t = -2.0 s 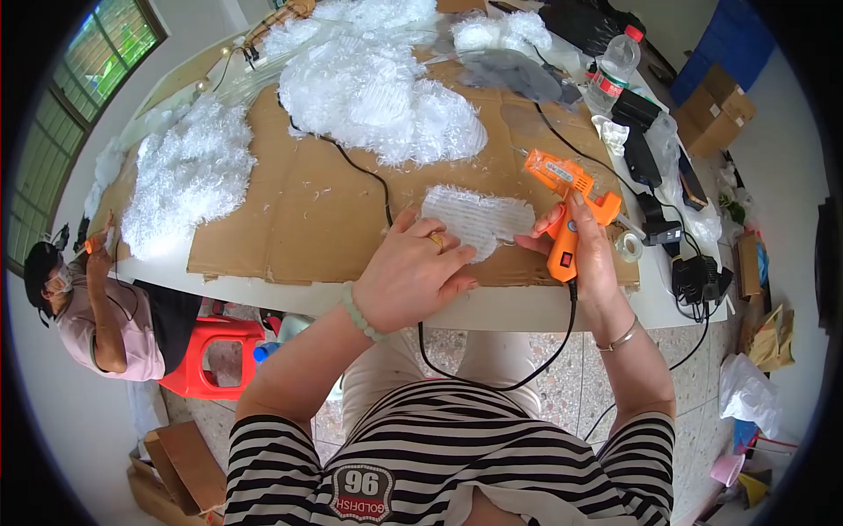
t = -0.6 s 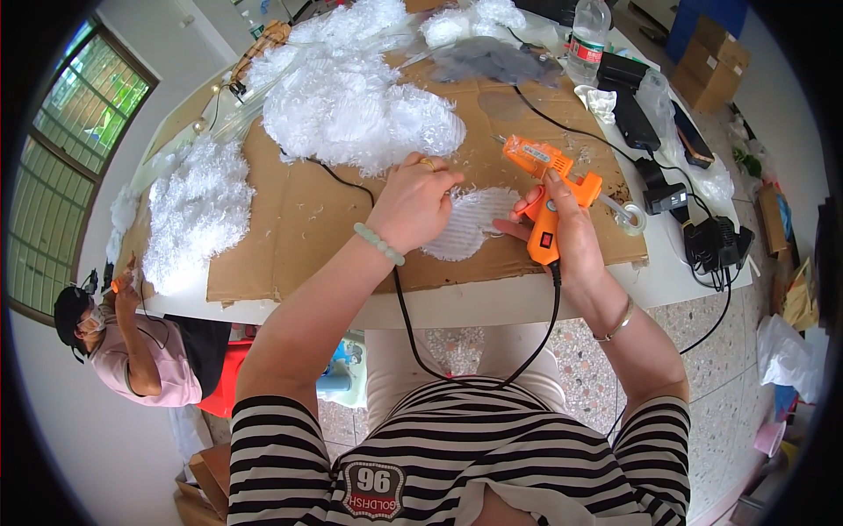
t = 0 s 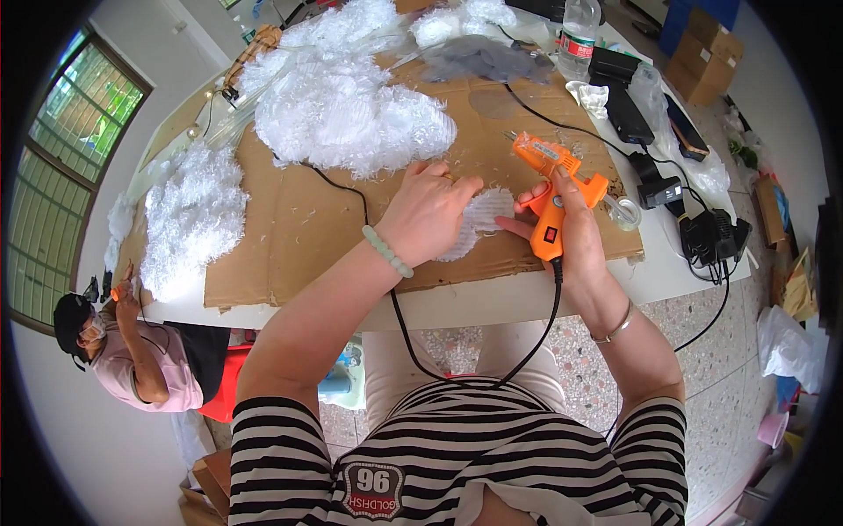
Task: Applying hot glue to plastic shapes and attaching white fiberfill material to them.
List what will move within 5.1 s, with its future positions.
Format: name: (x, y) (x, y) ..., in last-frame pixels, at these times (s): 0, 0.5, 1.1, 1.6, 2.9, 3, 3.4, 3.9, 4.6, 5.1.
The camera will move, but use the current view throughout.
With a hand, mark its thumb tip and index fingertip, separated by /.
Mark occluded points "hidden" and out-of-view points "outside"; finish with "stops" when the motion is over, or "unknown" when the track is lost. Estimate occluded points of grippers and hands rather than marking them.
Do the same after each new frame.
orange hot glue gun: (558, 181) (560, 183) (563, 184) (561, 186) (489, 208) (489, 206) (484, 205) (483, 213) (492, 216) (487, 197)
white fluffy fabric piece on plastic shape: (477, 217) (482, 221) (485, 218) (462, 223) (446, 227) (448, 225) (448, 226) (450, 229) (452, 226) (452, 222)
left hand: (453, 207)/(474, 191) (461, 213)/(485, 206) (462, 194)/(487, 187) (437, 186)/(464, 179) (404, 197)/(405, 197) stops
right hand: (561, 170)/(541, 192) (562, 172)/(542, 192) (564, 175)/(544, 195) (563, 175)/(543, 196) (472, 221)/(473, 221) (471, 218)/(474, 217) (467, 220)/(472, 221) (466, 230)/(481, 236) (478, 232)/(494, 239) (469, 216)/(486, 221)

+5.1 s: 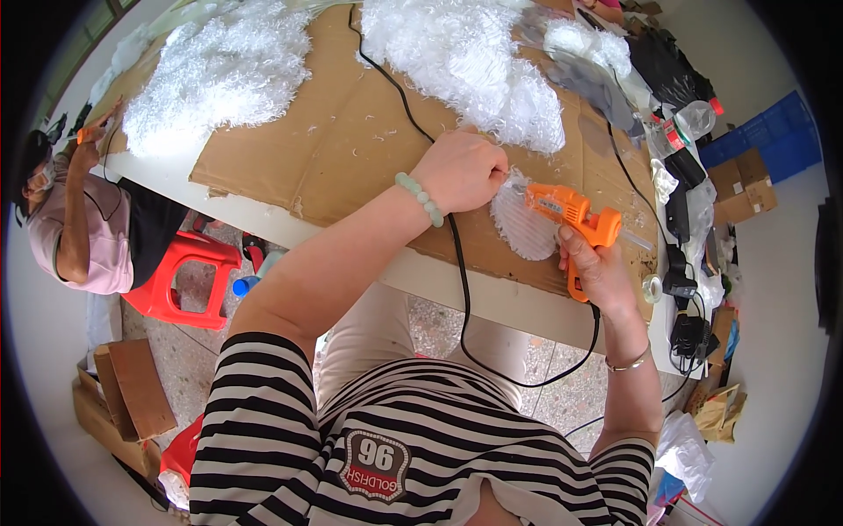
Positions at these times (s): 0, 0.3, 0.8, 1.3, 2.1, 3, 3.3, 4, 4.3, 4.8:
orange hot glue gun: (584, 221) (617, 230) (625, 218) (575, 235) (571, 227) (624, 218) (616, 219) (613, 220) (613, 219) (612, 262)
white fluffy fabric piece on plastic shape: (527, 220) (532, 219) (533, 220) (514, 223) (518, 224) (539, 227) (546, 227) (532, 224) stops
left hand: (495, 173)/(492, 177) (497, 170)/(492, 172) (506, 165)/(505, 165) (496, 172)/(492, 166) (500, 174)/(495, 175) (512, 196)/(511, 196) (519, 187)/(521, 188) (508, 191)/(508, 187) (487, 204)/(484, 202) (485, 192)/(501, 187)
right hand: (564, 229)/(564, 238) (617, 230)/(593, 249) (629, 213)/(604, 225) (558, 244)/(555, 236) (552, 235)/(554, 236) (624, 212)/(600, 225) (619, 211)/(595, 218) (613, 211)/(590, 217) (613, 213)/(586, 207) (605, 269)/(585, 263)

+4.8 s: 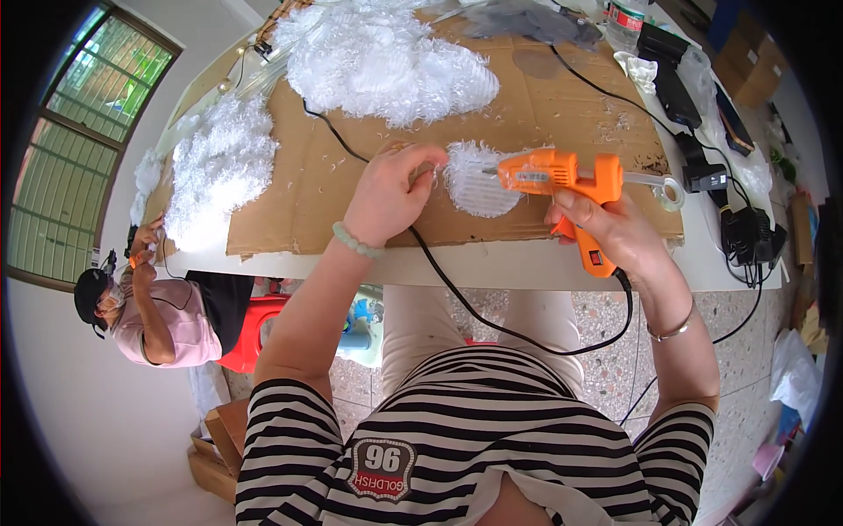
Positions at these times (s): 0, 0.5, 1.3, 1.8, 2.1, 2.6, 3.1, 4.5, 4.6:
orange hot glue gun: (574, 181) (535, 186) (547, 192) (562, 203) (583, 204) (598, 202) (600, 196) (581, 208) (573, 206)
white fluffy fabric piece on plastic shape: (485, 181) (487, 167) (494, 170) (501, 176) stops
left hand: (428, 173)/(439, 161) (440, 166)/(458, 162) (440, 163)/(460, 159) (442, 162)/(462, 157) (448, 160)/(465, 155) stops
right hand: (560, 193)/(551, 196) (518, 202)/(520, 204) (530, 211)/(540, 219) (548, 222)/(557, 225) (567, 223)/(576, 226) (577, 224)/(586, 225) (579, 214)/(586, 218) (563, 230)/(576, 232) (553, 227)/(568, 228)

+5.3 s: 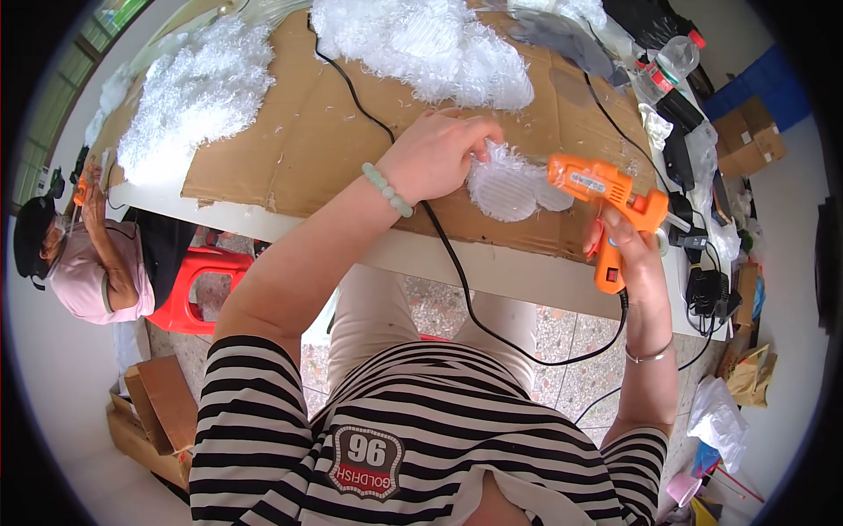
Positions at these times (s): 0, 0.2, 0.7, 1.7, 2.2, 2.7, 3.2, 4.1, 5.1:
orange hot glue gun: (618, 201) (635, 171) (604, 156) (596, 159) stops
white fluffy fabric piece on plastic shape: (515, 184) (517, 184) (509, 180) (519, 178) (519, 171) (530, 169) (522, 165) stops
left hand: (469, 148)/(494, 142) (468, 158)/(488, 145) (439, 186)/(444, 180) (482, 208)/(487, 200) (483, 177)/(487, 169) (502, 202)/(513, 190) (490, 174)/(506, 156) (479, 182)/(485, 171) (489, 199)/(502, 188)
right hand: (612, 208)/(594, 218) (640, 167)/(610, 185) (603, 147)/(579, 156) (593, 146)/(571, 149) (595, 145)/(570, 158) (594, 145)/(570, 159) (586, 146)/(565, 158) stops

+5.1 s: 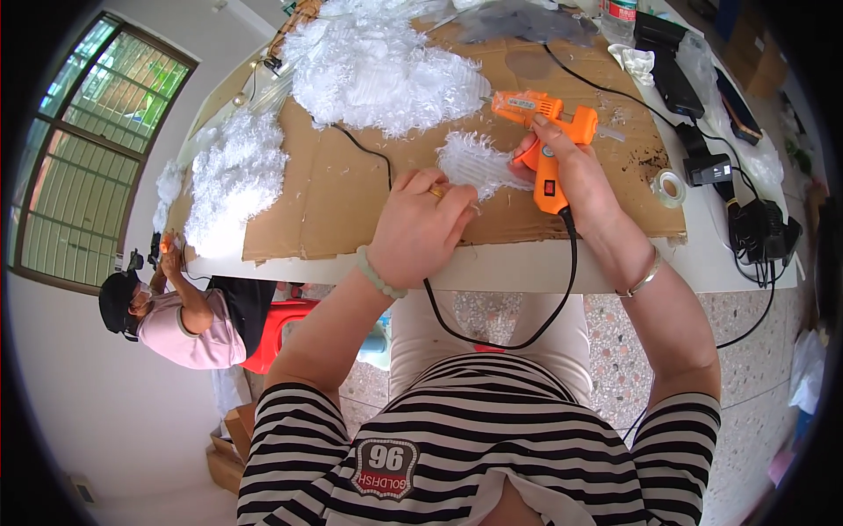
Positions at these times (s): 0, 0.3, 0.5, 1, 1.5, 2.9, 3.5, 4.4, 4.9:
orange hot glue gun: (552, 126) (552, 127) (552, 125) (550, 126) (566, 118) (620, 187) (618, 190) (608, 201) (595, 195)
white fluffy fabric piece on plastic shape: (481, 166) (481, 166) (481, 167) (485, 172) (486, 170) (530, 173) (533, 175) (534, 172) (531, 166)
left hand: (459, 206)/(464, 193) (453, 196)/(458, 180) (437, 165)/(438, 150) (451, 162)/(464, 144) (461, 155)/(477, 138) (510, 168)/(521, 152) (514, 164)/(515, 160) (512, 163)/(516, 158) (500, 152)/(512, 145)
right hand: (537, 119)/(524, 140) (538, 121)/(523, 143) (539, 120)/(525, 144) (537, 119)/(523, 142) (557, 109)/(537, 128) (600, 195)/(601, 198) (597, 202)/(604, 204) (585, 219)/(597, 225) (573, 213)/(586, 219)

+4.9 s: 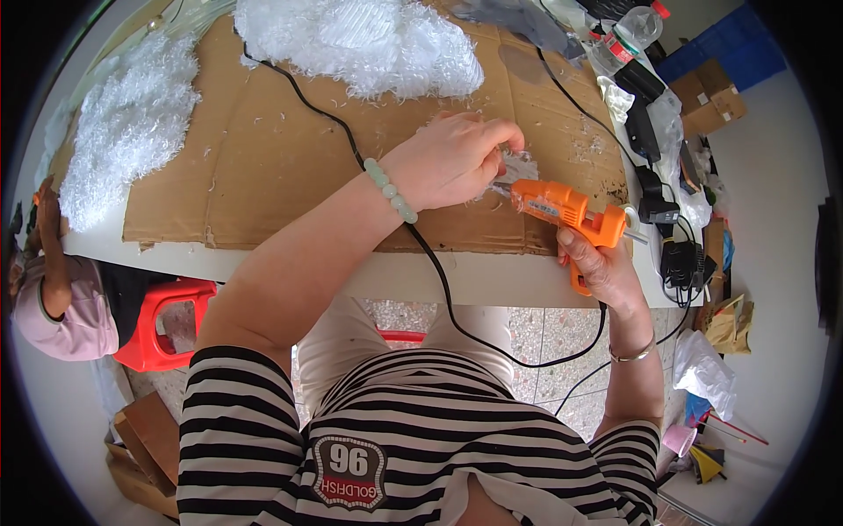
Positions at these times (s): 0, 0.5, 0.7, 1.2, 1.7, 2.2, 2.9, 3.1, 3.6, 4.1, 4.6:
orange hot glue gun: (581, 218) (618, 224) (603, 220) (611, 218) (649, 209) (637, 214) (645, 219) (642, 222) (642, 218) (649, 222) (651, 220)
white fluffy fabric piece on plastic shape: (515, 171) (512, 174) (515, 168) (515, 173) (514, 174) (509, 168) (508, 164) (513, 169) (500, 158) (506, 170) (504, 172)
left hand: (493, 150)/(509, 146) (489, 155)/(513, 148) (491, 155)/(515, 146) (486, 157)/(516, 153) (498, 190)/(517, 161) (484, 183)/(489, 174) (489, 160)/(497, 145) (514, 182)/(516, 165) (492, 158)/(513, 125) (497, 164)/(538, 160) (496, 168)/(503, 171)
right hand: (561, 232)/(560, 236) (602, 234)/(593, 235) (587, 229)/(580, 231) (592, 228)/(587, 227) (641, 209)/(618, 206) (634, 214)/(608, 211) (642, 217)/(617, 214) (640, 219)/(615, 213) (639, 216)/(616, 210) (652, 218)/(625, 209) (652, 217)/(628, 209)

